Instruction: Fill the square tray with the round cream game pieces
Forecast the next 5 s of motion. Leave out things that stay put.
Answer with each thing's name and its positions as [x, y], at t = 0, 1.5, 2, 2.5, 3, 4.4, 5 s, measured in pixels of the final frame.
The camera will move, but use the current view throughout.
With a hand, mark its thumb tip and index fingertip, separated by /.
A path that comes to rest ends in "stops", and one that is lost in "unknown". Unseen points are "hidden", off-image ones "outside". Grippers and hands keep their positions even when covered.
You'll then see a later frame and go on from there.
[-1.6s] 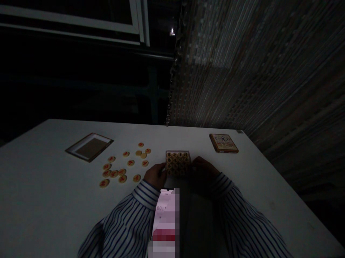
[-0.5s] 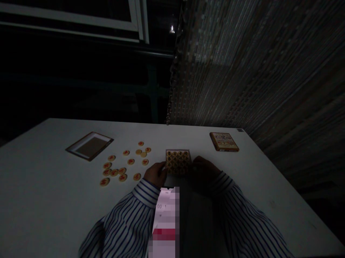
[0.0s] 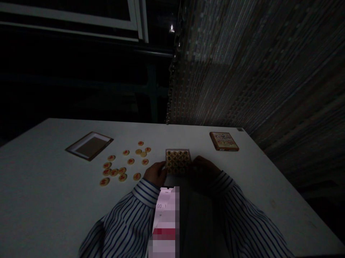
right hand: [191, 171]/[190, 168] [191, 172]/[190, 169] [192, 172]/[189, 168] [193, 175]/[192, 161] [190, 172]/[188, 163] [192, 173]/[189, 162] [197, 168]/[198, 156]

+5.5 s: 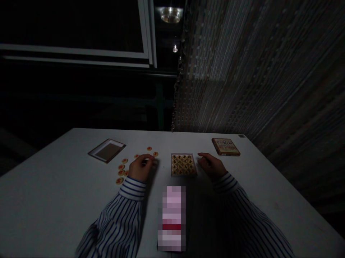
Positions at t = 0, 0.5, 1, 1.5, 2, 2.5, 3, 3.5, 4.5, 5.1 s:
round cream game piece with red character: [154, 164] [154, 164] [154, 164] [154, 165] [154, 165] [154, 163] [154, 159] [159, 159] [175, 160] hidden
left hand: [153, 157]/[153, 158] [149, 158]/[147, 156] [152, 164]/[150, 158] [154, 168]/[153, 160] [154, 167]/[153, 161] [154, 165]/[154, 159] [155, 162]/[154, 156] [160, 163]/[159, 156] [176, 164]/[176, 157] [181, 169]/[182, 162]
right hand: [200, 161]/[198, 155] [190, 155]/[188, 150] [170, 154]/[168, 150] [165, 161]/[162, 158] [165, 160]/[163, 158] [166, 160]/[163, 157] [170, 156]/[167, 153] [181, 154]/[178, 150] [190, 161]/[187, 157] [185, 167]/[182, 165]

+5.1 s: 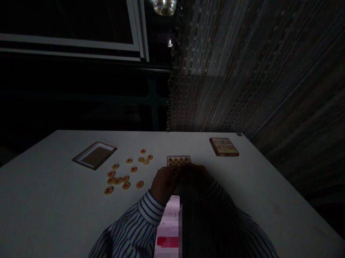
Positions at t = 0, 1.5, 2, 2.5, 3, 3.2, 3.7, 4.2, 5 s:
left hand: [178, 176]/[179, 168] [174, 172]/[174, 169] [175, 172]/[176, 170] [174, 171]/[174, 169] [167, 169]/[166, 165] [168, 172]/[167, 166] [169, 175]/[169, 167] stops
right hand: [182, 173]/[179, 170] [181, 172]/[177, 170] [181, 172]/[177, 173] [177, 174]/[176, 173] [183, 172]/[181, 166] [184, 171]/[182, 166] [187, 174]/[185, 164] [189, 172]/[187, 165] [186, 171]/[185, 168]

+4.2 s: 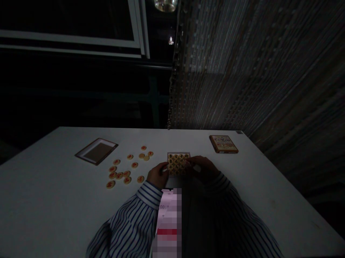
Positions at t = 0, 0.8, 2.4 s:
right hand: [189, 168]/[186, 161] [186, 167]/[185, 163] [184, 173]/[183, 170]

